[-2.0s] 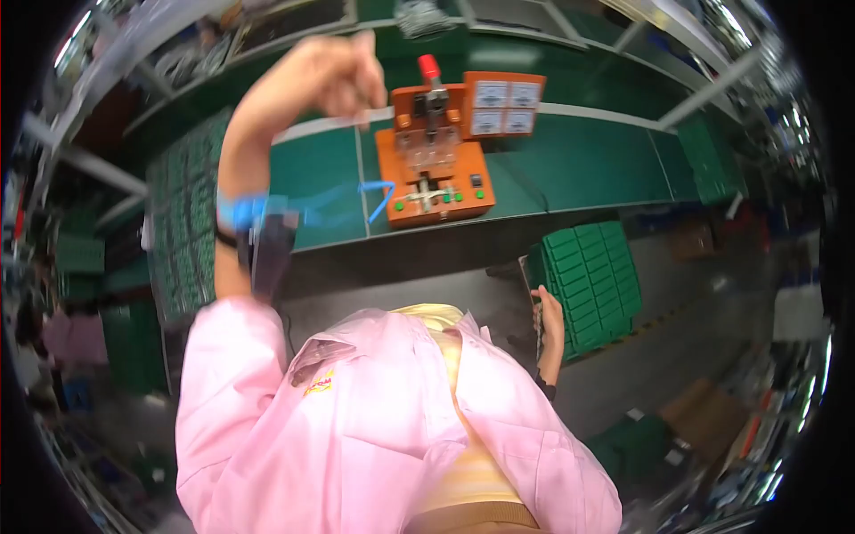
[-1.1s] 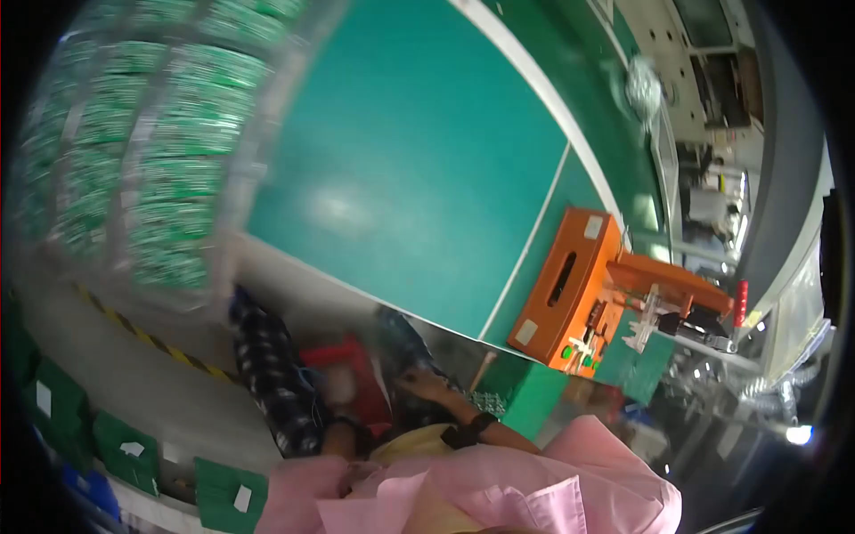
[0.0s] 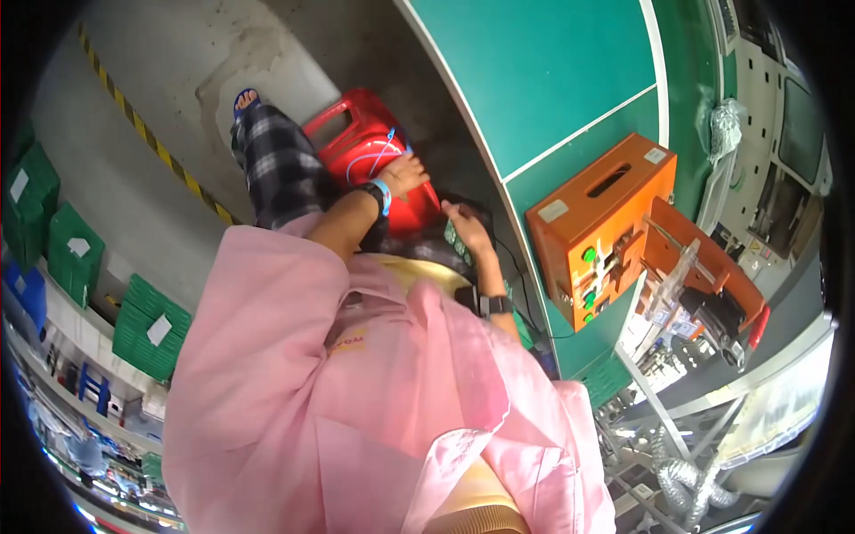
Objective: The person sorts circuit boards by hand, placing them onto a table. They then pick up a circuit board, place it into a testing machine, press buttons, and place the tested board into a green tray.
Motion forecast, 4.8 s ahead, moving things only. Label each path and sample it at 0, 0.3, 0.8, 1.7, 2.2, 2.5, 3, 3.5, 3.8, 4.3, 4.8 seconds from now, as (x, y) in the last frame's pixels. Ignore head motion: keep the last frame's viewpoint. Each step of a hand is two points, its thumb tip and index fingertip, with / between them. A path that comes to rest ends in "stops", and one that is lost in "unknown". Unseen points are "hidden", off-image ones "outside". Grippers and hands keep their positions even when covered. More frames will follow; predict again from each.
bunch of green circuit boards: (456, 240) (468, 212) (448, 166) (474, 101) (529, 54) (511, 129) (504, 115) (493, 99) (513, 105) (510, 90) (509, 102)
red plastic stool: (370, 158) (376, 146) (383, 173) hidden hidden hidden hidden hidden hidden hidden hidden
left hand: (409, 205)/(417, 182) (415, 192)/(421, 169) (447, 134)/(453, 120) (578, 8)/outside outside (581, 12)/outside (632, 62)/(609, 44) (608, 99)/(595, 69) (616, 81)/(584, 54) (603, 82)/(583, 54) (603, 72)/(559, 69)
right hand: (444, 203)/(444, 216) (451, 177)/(456, 188) (453, 98)/(469, 97) (518, 75)/(528, 40) (573, 130)/(596, 110) (607, 102)/(623, 86) (591, 87)/(585, 73) (547, 63)/(539, 53) (572, 70)/(562, 55) (549, 63)/(539, 62) (572, 72)/(550, 65)

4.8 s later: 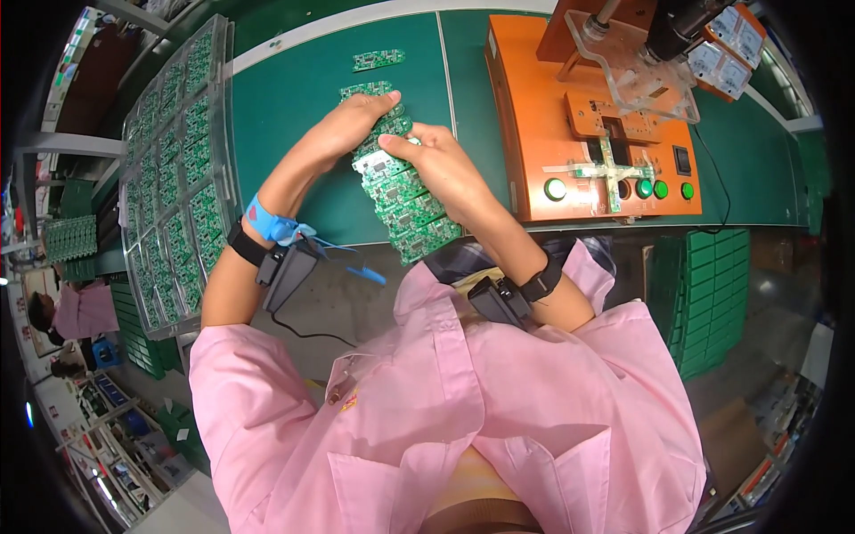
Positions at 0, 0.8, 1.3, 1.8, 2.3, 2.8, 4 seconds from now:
bunch of green circuit boards: (405, 194) (399, 199) (402, 201) (394, 213) (409, 201) (406, 219) (413, 243)
left hand: (399, 94)/(396, 132) (373, 82)/(363, 102) (361, 90)/(365, 70) (352, 105)/(358, 72) (359, 134)/(357, 123) (381, 160)/(376, 177) (402, 151)/(381, 159)
right hand: (379, 142)/(378, 153) (378, 142)/(374, 156) (378, 148)/(387, 141) (391, 207)/(384, 160) (403, 194)/(395, 168) (396, 192)/(396, 187) (410, 238)/(402, 225)

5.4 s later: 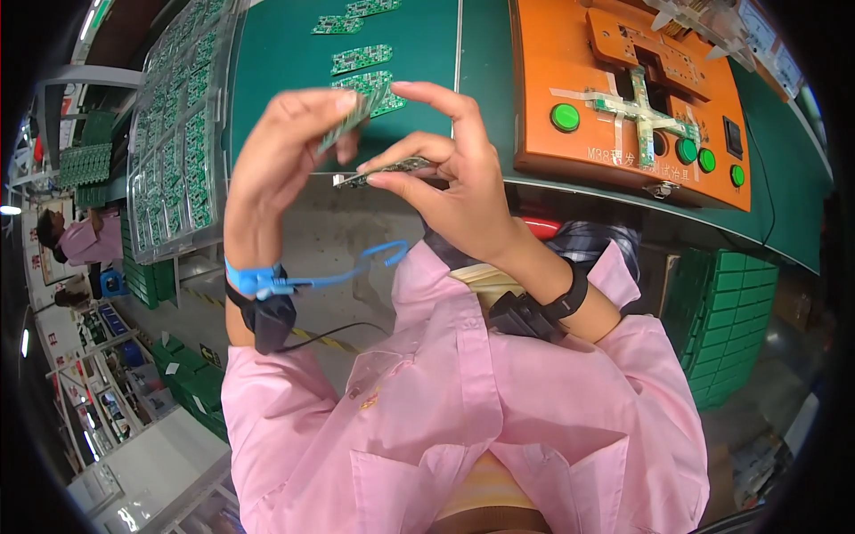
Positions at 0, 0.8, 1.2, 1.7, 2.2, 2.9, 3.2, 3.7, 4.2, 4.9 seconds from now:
left hand: (341, 105)/(369, 118) (103, 93)/(131, 50) (148, 176)/(160, 159) (196, 194)/(204, 178) (227, 221)/(226, 213) (429, 139)/(436, 141) (433, 144)/(449, 140) (409, 142)/(424, 133) (379, 149)/(401, 135) (307, 155)/(314, 145)
right hand: (383, 176)/(404, 84) (420, 63)/(437, 4) (324, 316)/(309, 299) (337, 309)/(337, 303) (353, 297)/(357, 300) (533, 162)/(533, 166) (546, 168)/(550, 167) (506, 193)/(496, 195) (542, 193)/(531, 192) (337, 173)/(341, 185)

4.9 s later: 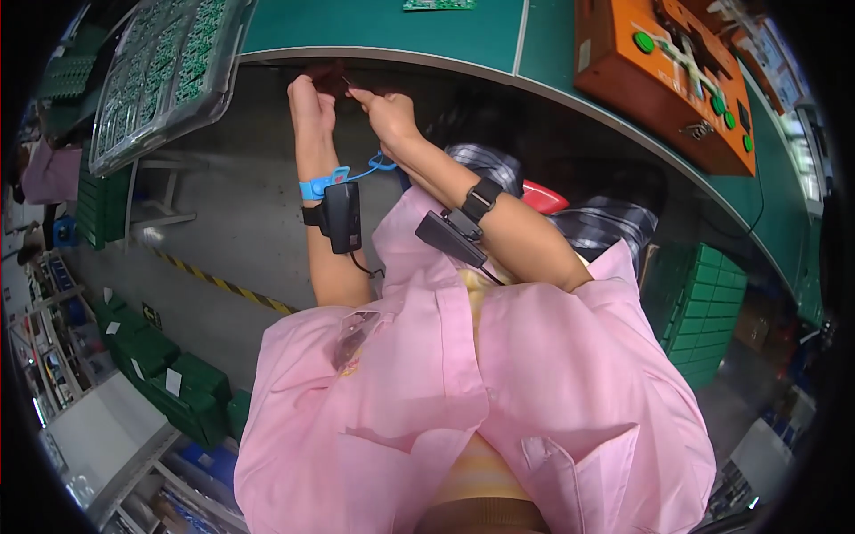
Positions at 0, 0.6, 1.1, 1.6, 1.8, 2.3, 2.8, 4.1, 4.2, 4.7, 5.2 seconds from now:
green plastic tray: (705, 310) (705, 310) (705, 310) (705, 310) (699, 327) (768, 373) (782, 225) (780, 201) stops
small green circuit board: outside outside outside hidden hidden hidden hidden outside outside (699, 46) (694, 41)
left hand: (317, 67)/(328, 58) (315, 78)/(325, 65) outside (697, 328)/(699, 324) (668, 323)/(673, 323) (766, 382)/(774, 377) (786, 184)/(773, 167) outside outside (665, 34)/(677, 24) unknown
right hand: (350, 86)/(352, 99) (334, 90)/(332, 89) (594, 232)/(587, 207) (640, 367)/(641, 388) (640, 369)/(636, 389) (692, 390)/(673, 424) (768, 310)/(771, 330) (757, 162)/(761, 156) (747, 149)/(750, 142) (733, 141)/(735, 132) (742, 120)/(732, 97)

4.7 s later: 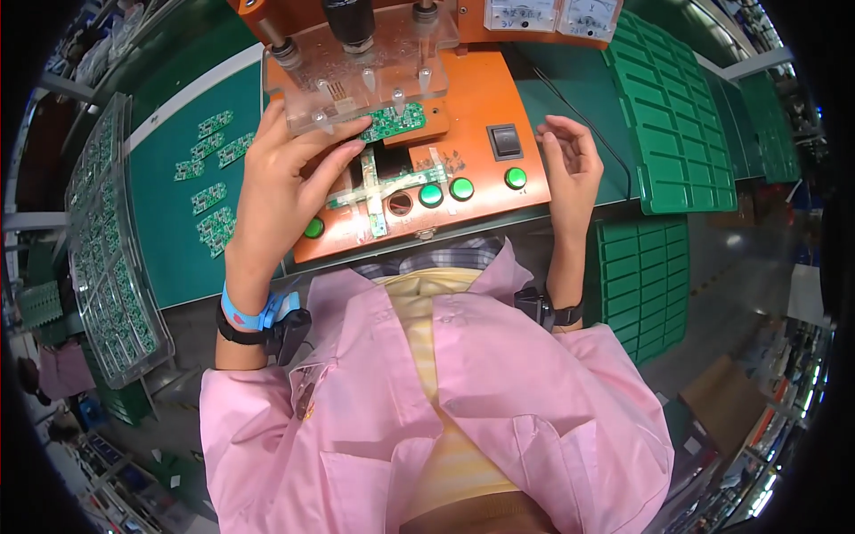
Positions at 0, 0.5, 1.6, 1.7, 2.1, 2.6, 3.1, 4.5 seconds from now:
right hand: (545, 134)/(546, 117) (529, 118)/(516, 88) (409, 232)/(421, 187) (407, 230)/(420, 187) (400, 227)/(425, 185) (496, 124)/(504, 91) (420, 245)/(386, 205) (414, 260)/(382, 214)

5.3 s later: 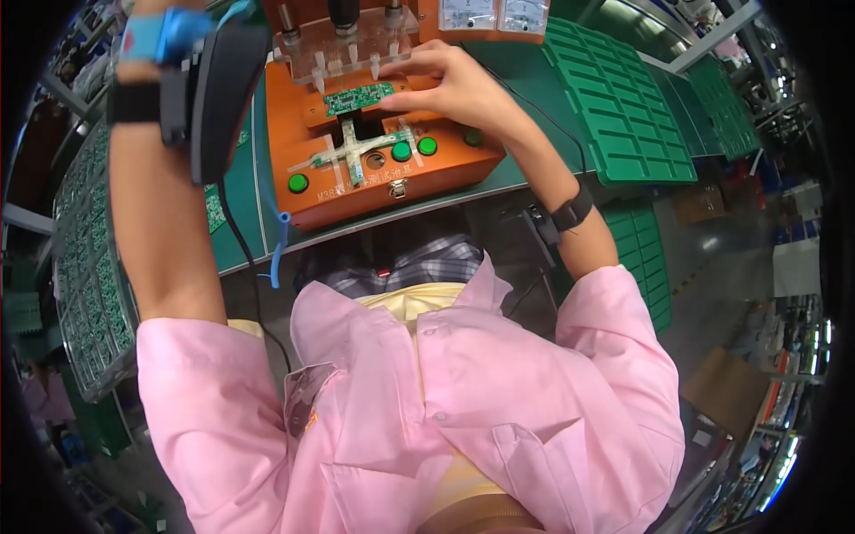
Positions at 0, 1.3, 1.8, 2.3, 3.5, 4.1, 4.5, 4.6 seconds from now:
small green circuit board: (358, 97) hidden hidden hidden (611, 159) stops
small green circuit board: hidden (213, 222) (296, 131) (375, 99) hidden (367, 104) stops
right hand: (387, 105)/(385, 79) (569, 127)/(569, 103) (576, 117)/(576, 93) (565, 116)/(568, 98) (468, 99)/(466, 71) (399, 200)/(404, 145) stops

